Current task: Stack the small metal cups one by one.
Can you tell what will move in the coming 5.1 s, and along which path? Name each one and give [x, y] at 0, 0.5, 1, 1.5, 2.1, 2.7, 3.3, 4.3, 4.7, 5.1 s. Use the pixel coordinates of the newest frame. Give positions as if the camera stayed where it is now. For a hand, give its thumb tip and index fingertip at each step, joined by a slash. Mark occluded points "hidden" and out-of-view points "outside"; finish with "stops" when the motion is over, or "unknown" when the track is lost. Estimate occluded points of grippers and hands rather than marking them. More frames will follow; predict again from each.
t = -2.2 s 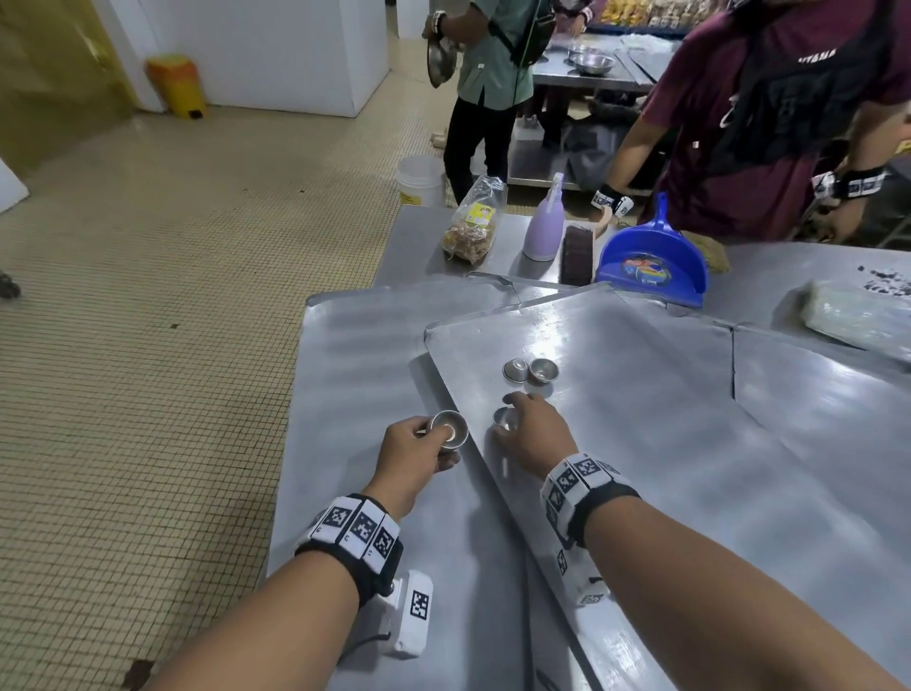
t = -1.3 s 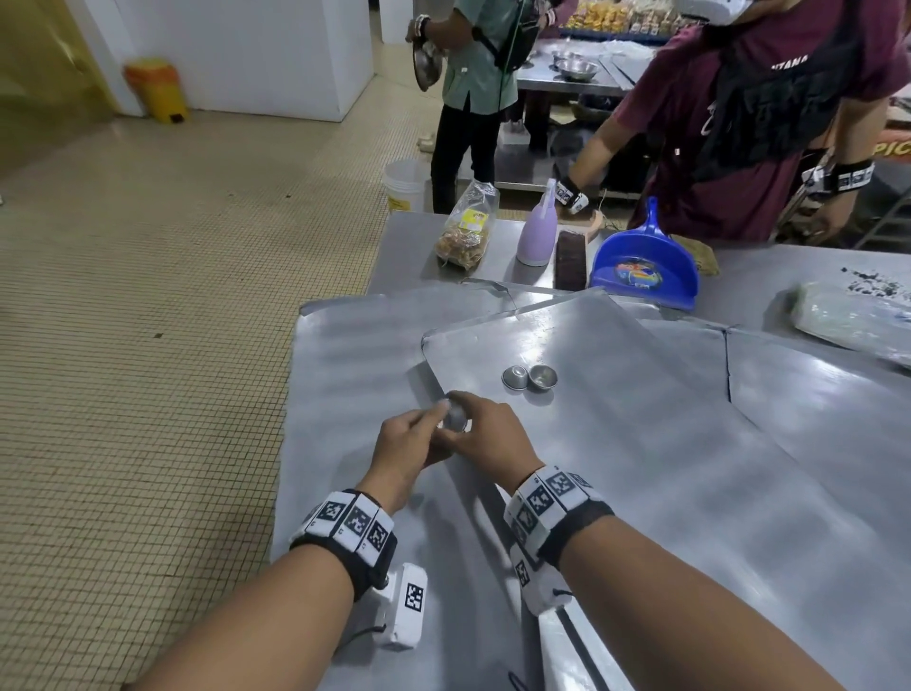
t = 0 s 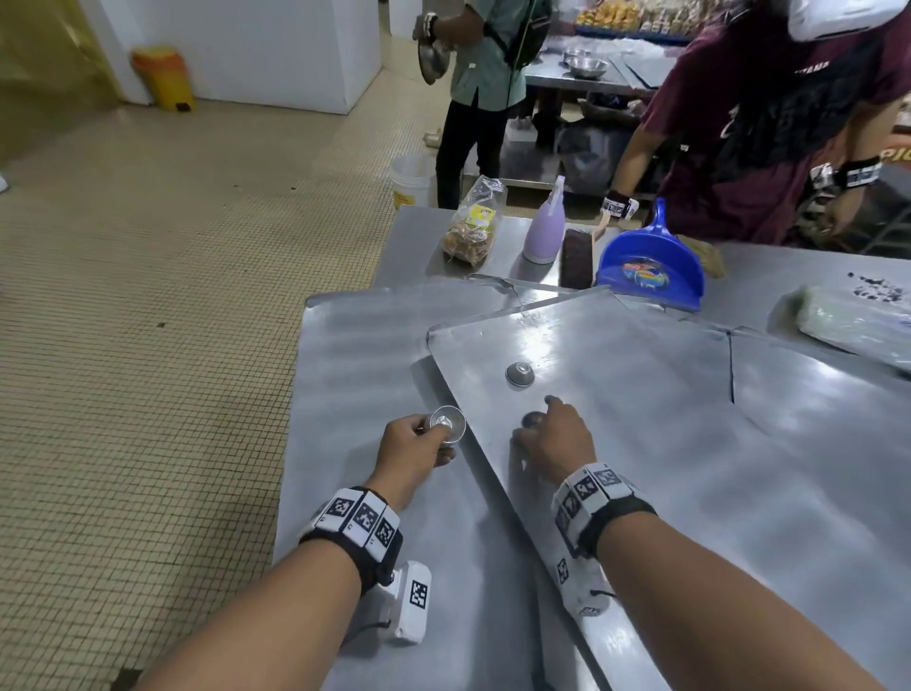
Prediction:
stack of small metal cups: [447, 426] [455, 430] [452, 420] [439, 420] [413, 418] [409, 432] [415, 451] [413, 453] [430, 457] [462, 459]
small metal cup: [534, 422] [488, 423] [462, 415] [450, 411] hidden hidden hidden hidden hidden hidden
small metal cup: [520, 375] [520, 375] [520, 375] [520, 375] [513, 369] [511, 379] [510, 408] [428, 447] [432, 455] hidden
left hand: [444, 431]/[448, 434] [456, 427]/[463, 435] [449, 417]/[457, 424] [431, 403]/[445, 413] [407, 422]/[418, 429] [403, 428]/[413, 434] [409, 453]/[415, 462] [405, 448]/[418, 449] [424, 453]/[434, 453] [461, 462]/[467, 465]
right hand: [522, 431]/[535, 415] [461, 435]/[482, 401] [436, 429]/[452, 397] [426, 429]/[448, 397] [499, 378]/[504, 361] [512, 381]/[522, 370] [500, 418]/[515, 396] [404, 471]/[420, 422] [410, 477]/[421, 425] [504, 478]/[516, 437]

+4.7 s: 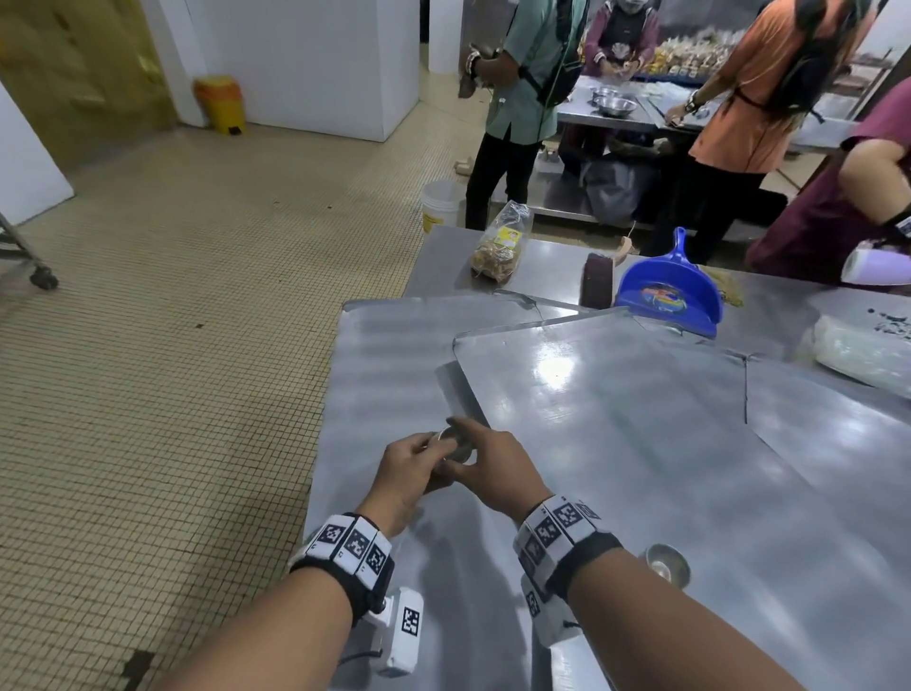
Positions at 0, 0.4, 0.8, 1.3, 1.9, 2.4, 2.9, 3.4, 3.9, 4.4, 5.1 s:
stack of small metal cups: [454, 446] [483, 451] [555, 494] [696, 630] outside outside outside outside outside outside outside
stack of small metal cups: [665, 567] [670, 570] [676, 572] outside outside outside outside outside outside outside outside
left hand: [449, 442]/[458, 443] [482, 454]/[487, 457] [555, 497]/[563, 489] [736, 613]/[707, 612] outside outside outside outside outside outside outside
right hand: [436, 462]/[447, 417] [521, 467]/[534, 433] [635, 592]/[633, 544] outside/[781, 678] outside outside outside outside outside outside outside

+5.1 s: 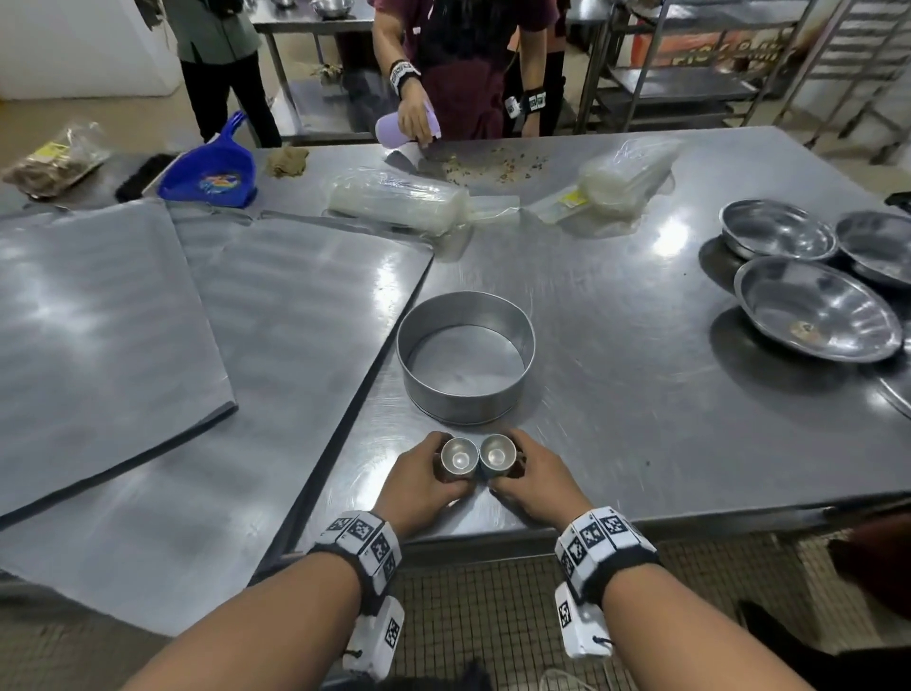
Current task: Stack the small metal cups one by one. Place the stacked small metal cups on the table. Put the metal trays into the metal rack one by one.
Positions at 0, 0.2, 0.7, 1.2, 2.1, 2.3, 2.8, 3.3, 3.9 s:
round metal cake pan: [465, 356] [465, 356] [465, 356] [465, 356] [475, 364] [483, 368] [485, 371] [486, 369] [496, 370]
left hand: [481, 485]/[462, 454] [484, 485]/[467, 454] [488, 485]/[472, 452] [479, 494]/[473, 451] [449, 399]/[424, 389] [454, 406]/[432, 393] [460, 408]/[429, 361] [445, 396]/[412, 357] [103, 390]/[97, 388]
right hand: [492, 485]/[491, 446] [499, 486]/[497, 443] [501, 485]/[499, 447] [511, 492]/[508, 445] [515, 403]/[527, 387] [524, 411]/[537, 394] [527, 409]/[554, 365] [522, 379]/[542, 349] [241, 340]/[258, 335]

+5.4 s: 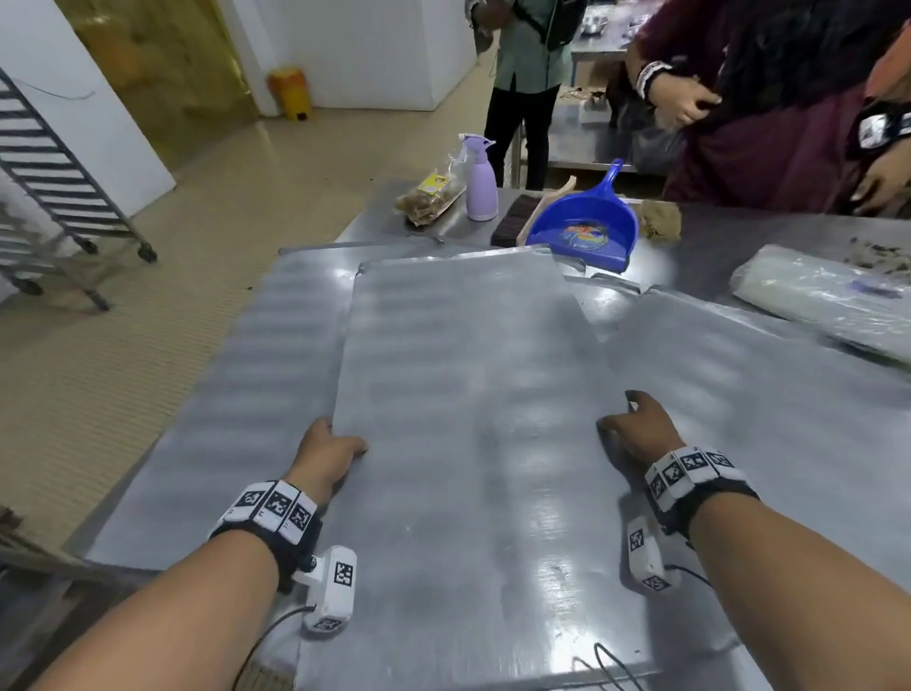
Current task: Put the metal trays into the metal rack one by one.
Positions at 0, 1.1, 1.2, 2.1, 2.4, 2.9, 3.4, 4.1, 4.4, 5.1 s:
large flat metal tray: [477, 420] [698, 520] [699, 518] [692, 531] [657, 534] [561, 490] [559, 483] [558, 486] [564, 488] [545, 550]
left hand: [371, 448]/[360, 430] [556, 448]/[560, 422] [559, 447]/[561, 422] [548, 452]/[558, 427] [519, 455]/[531, 427] [434, 445]/[439, 428] [439, 441]/[434, 422] [444, 447]/[433, 428] [460, 517]/[455, 488] outside
right hand: [597, 426]/[617, 402] [888, 668]/outside [876, 653]/outside [860, 666]/[894, 654] [828, 675]/[858, 671] [720, 574]/[765, 557] [725, 586]/[742, 573] [730, 642]/[767, 627] [637, 656]/[647, 639] outside

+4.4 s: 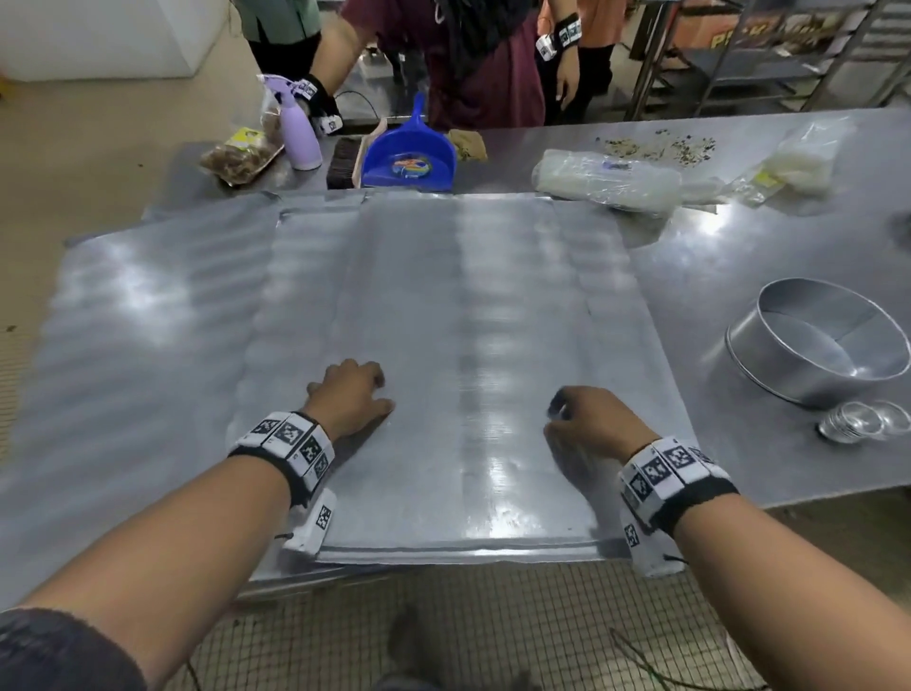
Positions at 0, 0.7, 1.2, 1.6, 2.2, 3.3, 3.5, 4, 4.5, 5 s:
large flat metal tray: [467, 349] [472, 373] [483, 377] [473, 362] [481, 356] [570, 444] [570, 445] [568, 445] [577, 453] [596, 483]
left hand: [393, 404]/[380, 388] [437, 575]/[429, 557] [445, 566]/[420, 548] [341, 481]/[293, 449] [344, 459]/[322, 445] [466, 615]/[409, 596] [472, 620]/[410, 596] [470, 619]/[413, 597] [480, 640]/[425, 615] [500, 682]/[432, 646]
right hand: [550, 428]/[553, 418] [536, 579]/[535, 550] [534, 556]/[546, 538] [611, 475]/[643, 450] [622, 453]/[648, 432] [735, 543]/[747, 503] [734, 547]/[745, 507] [733, 552]/[738, 514] [749, 564]/[745, 530] [775, 606]/[777, 569]

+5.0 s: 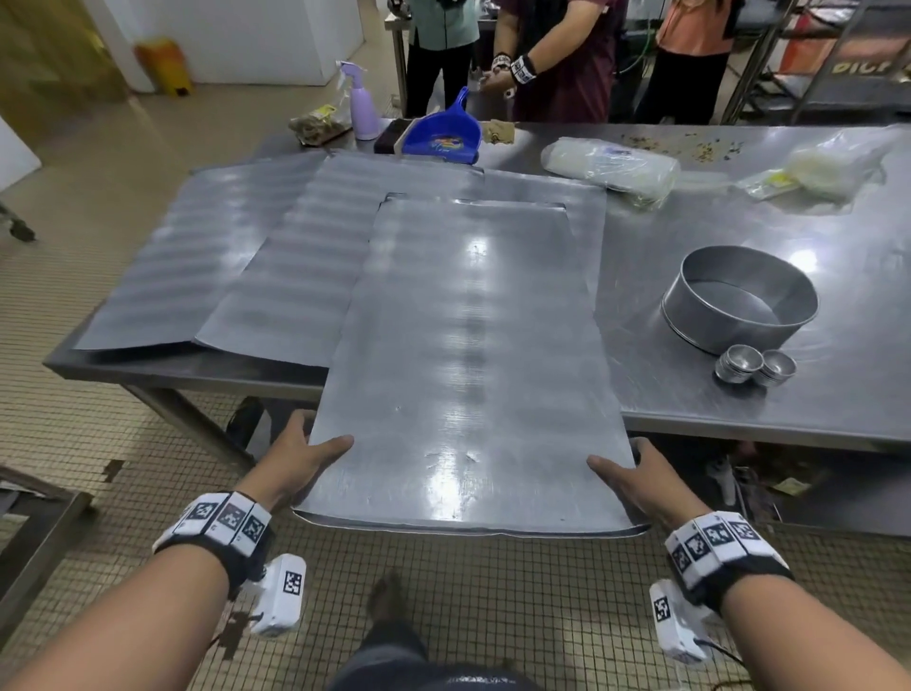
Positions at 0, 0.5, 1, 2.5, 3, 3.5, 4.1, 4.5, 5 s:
large flat metal tray: [470, 342] [480, 369] [481, 367] [420, 241] [256, 145] [34, 196] outside outside outside
left hand: [353, 440]/[322, 418] [356, 483]/[333, 421] [355, 417]/[341, 413] [271, 293]/[256, 315] [72, 219]/[74, 248] outside outside outside outside
right hand: [587, 459]/[612, 448] [611, 471]/[621, 458] [619, 442]/[618, 443] [576, 272]/[593, 308] [426, 171]/[444, 194] [251, 165]/[277, 177] outside/[74, 327] outside outside

